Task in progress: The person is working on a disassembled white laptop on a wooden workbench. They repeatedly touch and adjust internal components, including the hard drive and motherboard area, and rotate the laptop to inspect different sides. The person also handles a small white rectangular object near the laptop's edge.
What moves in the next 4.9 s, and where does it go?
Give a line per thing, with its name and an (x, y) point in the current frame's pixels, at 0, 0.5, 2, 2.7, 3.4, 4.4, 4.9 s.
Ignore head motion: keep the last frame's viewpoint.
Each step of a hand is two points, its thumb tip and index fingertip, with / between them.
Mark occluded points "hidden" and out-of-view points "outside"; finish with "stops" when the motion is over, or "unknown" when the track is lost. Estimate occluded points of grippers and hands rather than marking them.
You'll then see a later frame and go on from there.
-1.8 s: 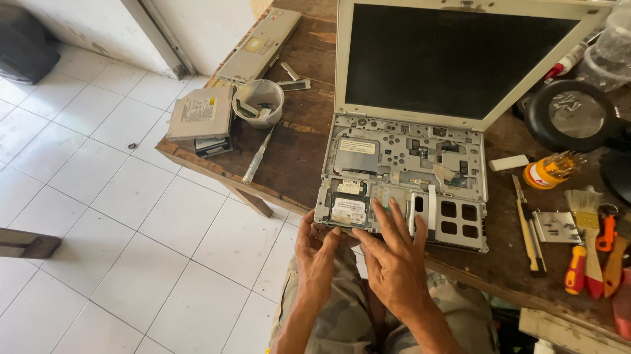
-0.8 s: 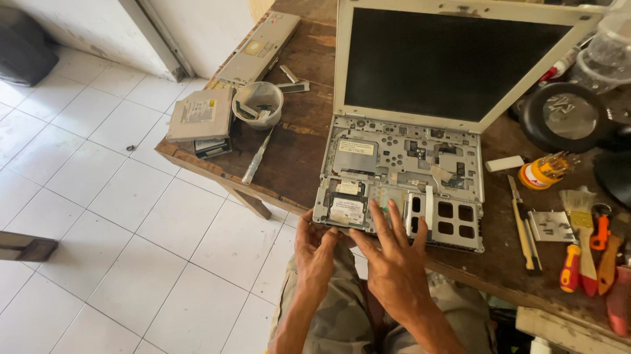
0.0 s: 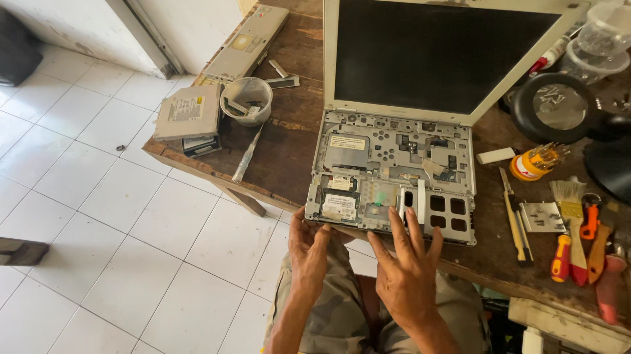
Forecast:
white disassembled laptop: (398, 121) (399, 121) (406, 123) (408, 122) (404, 132) stops
left hand: (325, 225)/(315, 207) (326, 225)/(316, 208) (332, 222)/(304, 195) (332, 224)/(306, 194) (326, 236)/(291, 205) (333, 238)/(293, 205) (331, 238)/(293, 206)
right hand: (386, 253)/(369, 234) (383, 257)/(371, 232) (381, 244)/(367, 229) (424, 247)/(463, 217) (415, 268)/(451, 232) (401, 277)/(389, 252) (406, 272)/(390, 256)

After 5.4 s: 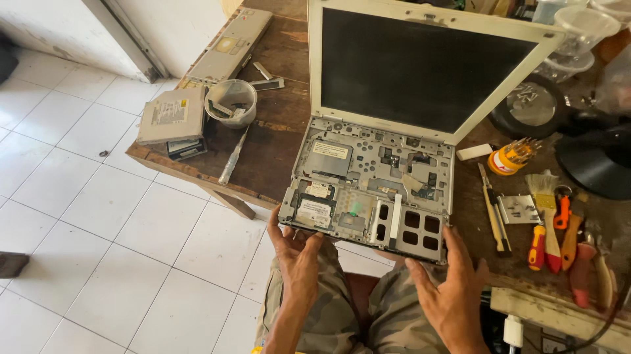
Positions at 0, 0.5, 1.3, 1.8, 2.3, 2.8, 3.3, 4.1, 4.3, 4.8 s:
white disassembled laptop: (383, 134) (390, 126) (393, 125) (393, 126) (391, 126) stops
left hand: (317, 237)/(279, 206) (316, 211)/(280, 178) (321, 210)/(283, 179) (320, 213)/(284, 182) (320, 216)/(283, 185) (320, 216)/(282, 186) (322, 217)/(283, 185) (319, 215)/(282, 183) (318, 218)/(281, 184) (314, 212)/(280, 178)
right hand: (409, 262)/(444, 227) (446, 247)/(467, 218) (431, 253)/(428, 233) (433, 254)/(423, 239) (437, 255)/(423, 245) (427, 258)/(422, 243) (409, 256)/(399, 231) (441, 248)/(460, 216) (442, 239)/(457, 217) (428, 237)/(456, 216)

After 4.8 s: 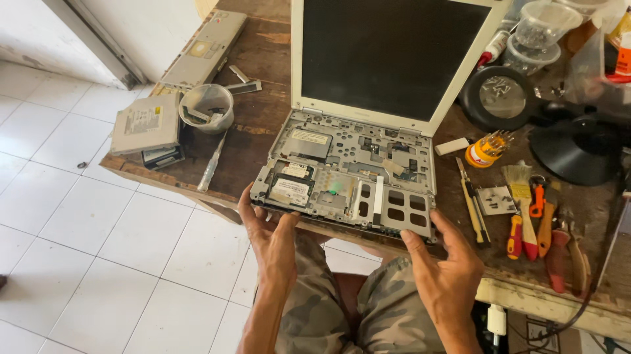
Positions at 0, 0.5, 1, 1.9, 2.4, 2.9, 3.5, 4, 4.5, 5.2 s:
white disassembled laptop: (362, 124) (361, 118) (357, 113) (357, 110) (356, 113) (357, 112) (361, 109) stops
left hand: (293, 217)/(257, 184) (289, 192)/(254, 168) (290, 167)/(252, 155) (292, 157)/(250, 141) (291, 180)/(240, 154) (295, 183)/(246, 154) (314, 183)/(255, 174) (313, 172)/(295, 164) (323, 176)/(298, 167) (328, 152)/(296, 148)
right hand: (406, 236)/(433, 213) (412, 213)/(437, 196) (415, 194)/(448, 175) (420, 178)/(455, 161) (409, 206)/(446, 179) (404, 210)/(433, 187) (401, 207)/(426, 187) (403, 198)/(428, 180) (346, 180)/(353, 165) (364, 155)/(374, 137)

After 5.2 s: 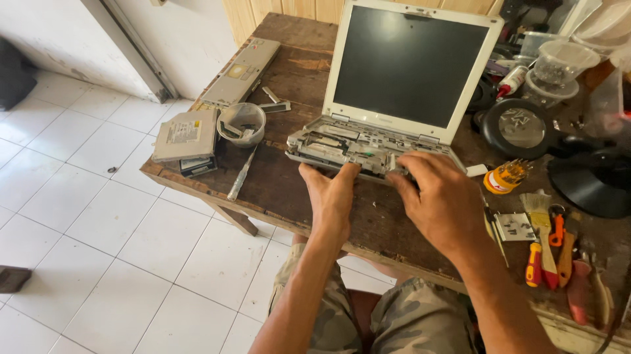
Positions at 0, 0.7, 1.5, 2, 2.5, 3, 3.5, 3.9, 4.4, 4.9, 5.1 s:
white disassembled laptop: (385, 129) (385, 127) (387, 128) (388, 129) (384, 132) (385, 132) (385, 133) (385, 135) (384, 134) (381, 144) (381, 144)
left hand: (354, 170)/(322, 165) (358, 164)/(324, 160) (363, 157)/(327, 155) (366, 157)/(327, 153) (345, 197)/(321, 190) (334, 208)/(298, 202) (334, 210)/(298, 204) (331, 216)/(302, 207) (325, 215)/(298, 205) (311, 222)/(293, 214) (311, 226)/(295, 220)
right hand: (389, 174)/(399, 158) (393, 157)/(409, 150) (398, 148)/(418, 143) (398, 158)/(418, 148) (397, 203)/(404, 195) (415, 254)/(431, 223) (419, 251)/(432, 229) (422, 260)/(426, 249) (420, 255)/(421, 247) (402, 275)/(406, 265) (404, 284)/(408, 268)

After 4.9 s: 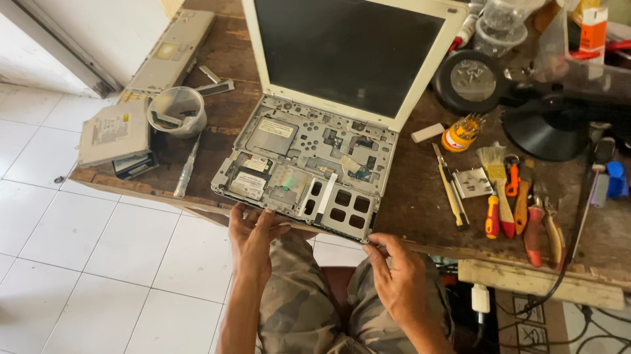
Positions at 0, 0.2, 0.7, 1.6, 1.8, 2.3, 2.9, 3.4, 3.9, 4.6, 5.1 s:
left hand: (268, 209)/(250, 201) (269, 212)/(252, 208) (265, 215)/(255, 214) (359, 242)/(338, 234) (359, 239)/(339, 218) (368, 210)/(348, 201) (370, 196)/(352, 189) (374, 191)/(354, 178) (368, 193)/(355, 175) (362, 187)/(331, 215) (362, 186)/(337, 211)
right hand: (366, 249)/(370, 238) (369, 258)/(372, 241) (365, 249)/(369, 246) (371, 247)/(373, 236) (372, 240)/(373, 232) (389, 217)/(388, 200) (389, 207)/(389, 195) (390, 198)/(390, 191) stops

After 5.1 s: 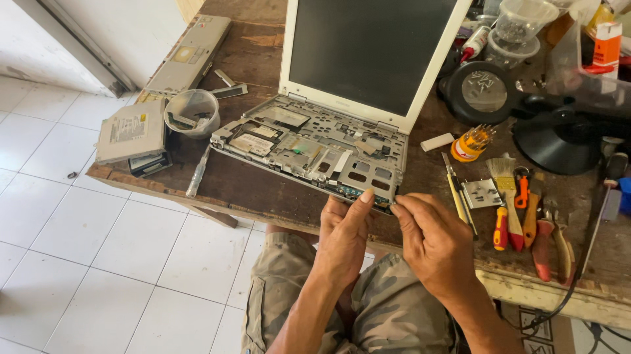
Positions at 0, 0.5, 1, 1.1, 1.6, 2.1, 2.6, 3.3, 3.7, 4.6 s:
left hand: (370, 193)/(345, 217) (367, 204)/(355, 202) (374, 201)/(372, 190) (373, 201)/(369, 194) (367, 203)/(357, 208) (365, 205)/(340, 220) (347, 183)/(346, 186) (336, 155)/(338, 153) (344, 151)/(342, 152) (343, 154)/(343, 153)
right hand: (396, 209)/(398, 198) (399, 206)/(399, 198) (397, 215)/(394, 198) (395, 217)/(393, 199) (391, 214)/(394, 204) (395, 210)/(395, 203) (395, 207)/(392, 193) (388, 208)/(387, 181) (386, 206)/(391, 177) (384, 197)/(383, 176)

